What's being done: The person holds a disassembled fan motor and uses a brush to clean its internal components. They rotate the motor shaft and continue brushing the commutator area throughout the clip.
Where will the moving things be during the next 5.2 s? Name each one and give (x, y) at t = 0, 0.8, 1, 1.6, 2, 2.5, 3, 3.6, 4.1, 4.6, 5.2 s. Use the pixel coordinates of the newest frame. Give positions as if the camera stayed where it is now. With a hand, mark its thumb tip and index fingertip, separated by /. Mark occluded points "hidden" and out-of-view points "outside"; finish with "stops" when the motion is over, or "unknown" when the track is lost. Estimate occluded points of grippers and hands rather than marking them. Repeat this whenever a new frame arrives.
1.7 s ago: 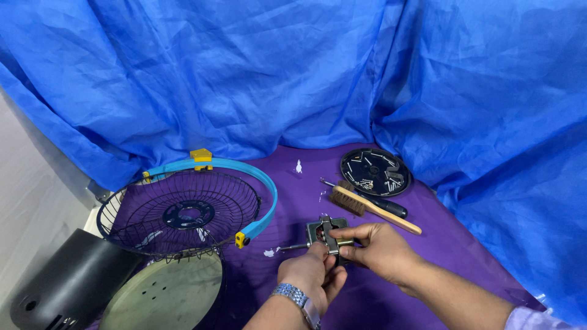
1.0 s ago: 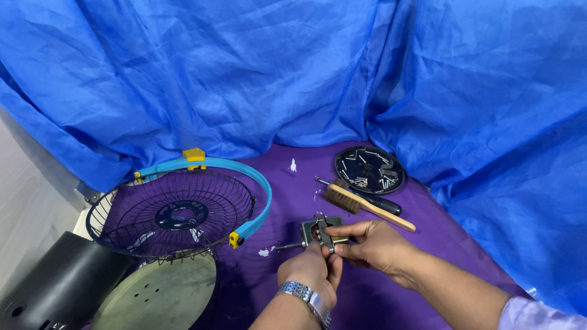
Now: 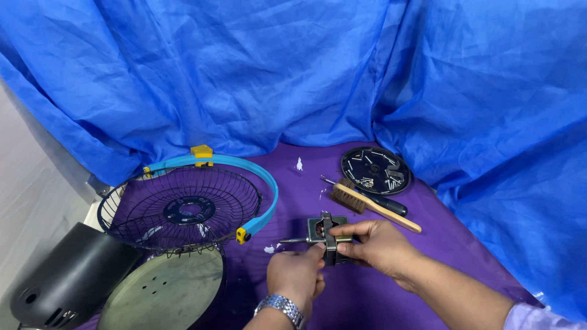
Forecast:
metal fan motor with shaft: (328, 236) (327, 233) (329, 233) (327, 231) (326, 232) (327, 229) (329, 229) (325, 217) (322, 199) (323, 189) (323, 187)
left hand: (322, 244)/(319, 260) (322, 241)/(323, 252) (326, 243)/(327, 251) (322, 241)/(323, 250) (321, 242)/(321, 250) (322, 244)/(326, 255) (324, 238)/(324, 248) (320, 228)/(322, 232) (315, 210)/(317, 219) (319, 199)/(322, 212) (318, 196)/(319, 204)
right hand: (338, 249)/(330, 235) (340, 252)/(329, 235) (342, 250)/(332, 234) (345, 252)/(347, 255) (334, 250)/(336, 256) (336, 243)/(339, 255) (336, 242)/(339, 253) (338, 231)/(333, 235) (329, 211)/(327, 218) (329, 200)/(331, 206) (328, 198)/(330, 206)

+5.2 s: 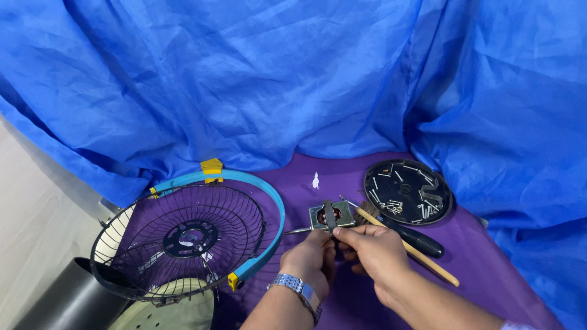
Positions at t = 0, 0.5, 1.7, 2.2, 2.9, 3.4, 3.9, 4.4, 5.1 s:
right hand: (336, 232)/(339, 241) (337, 234)/(361, 205) (335, 239)/(340, 215) stops

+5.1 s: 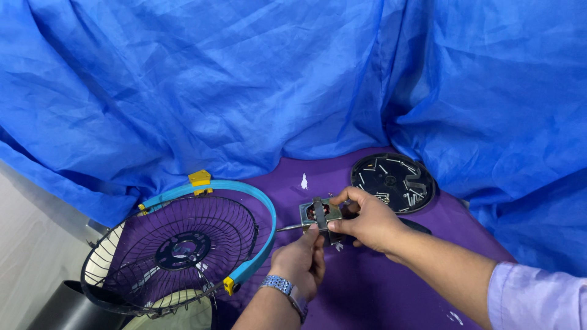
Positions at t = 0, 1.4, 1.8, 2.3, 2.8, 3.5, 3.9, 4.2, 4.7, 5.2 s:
metal fan motor with shaft: (321, 217) (325, 221) (320, 224) (327, 224) (324, 228) (327, 231) (328, 241) (334, 243) stops
left hand: (315, 226)/(317, 237) (320, 243)/(310, 234) (307, 231)/(312, 245) (316, 237)/(306, 231) (306, 231)/(299, 221) (329, 227)/(314, 230) (329, 233)/(309, 219) (335, 236)/(318, 220) (336, 238)/(319, 222) (337, 239)/(321, 224)
right hand: (329, 226)/(331, 209) (351, 231)/(333, 197) (341, 232)/(329, 202) (334, 237)/(341, 206) (345, 234)/(345, 216) (336, 229)/(332, 211) (340, 216)/(340, 218) (336, 219)/(338, 224) (337, 216)/(343, 221) (340, 221)/(341, 224)

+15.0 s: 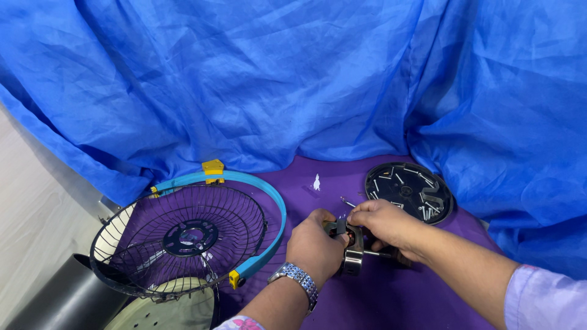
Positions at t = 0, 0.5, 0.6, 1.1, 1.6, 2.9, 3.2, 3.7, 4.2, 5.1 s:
left hand: (347, 239)/(332, 222) (321, 217)/(318, 211) (318, 226)/(308, 215) (334, 227)/(328, 219) (334, 227)/(330, 220) (328, 237)/(318, 218) (325, 239)/(316, 219) (324, 240)/(315, 220) (324, 237)/(315, 217) (327, 238)/(311, 222)
right hand: (351, 217)/(346, 226) (367, 211)/(363, 216) (373, 211)/(372, 217) (347, 221)/(346, 225) (348, 219)/(344, 227) (395, 199)/(385, 190) (389, 207)/(383, 205) (383, 198)/(377, 190) (385, 190)/(381, 182) (356, 256)/(354, 260)

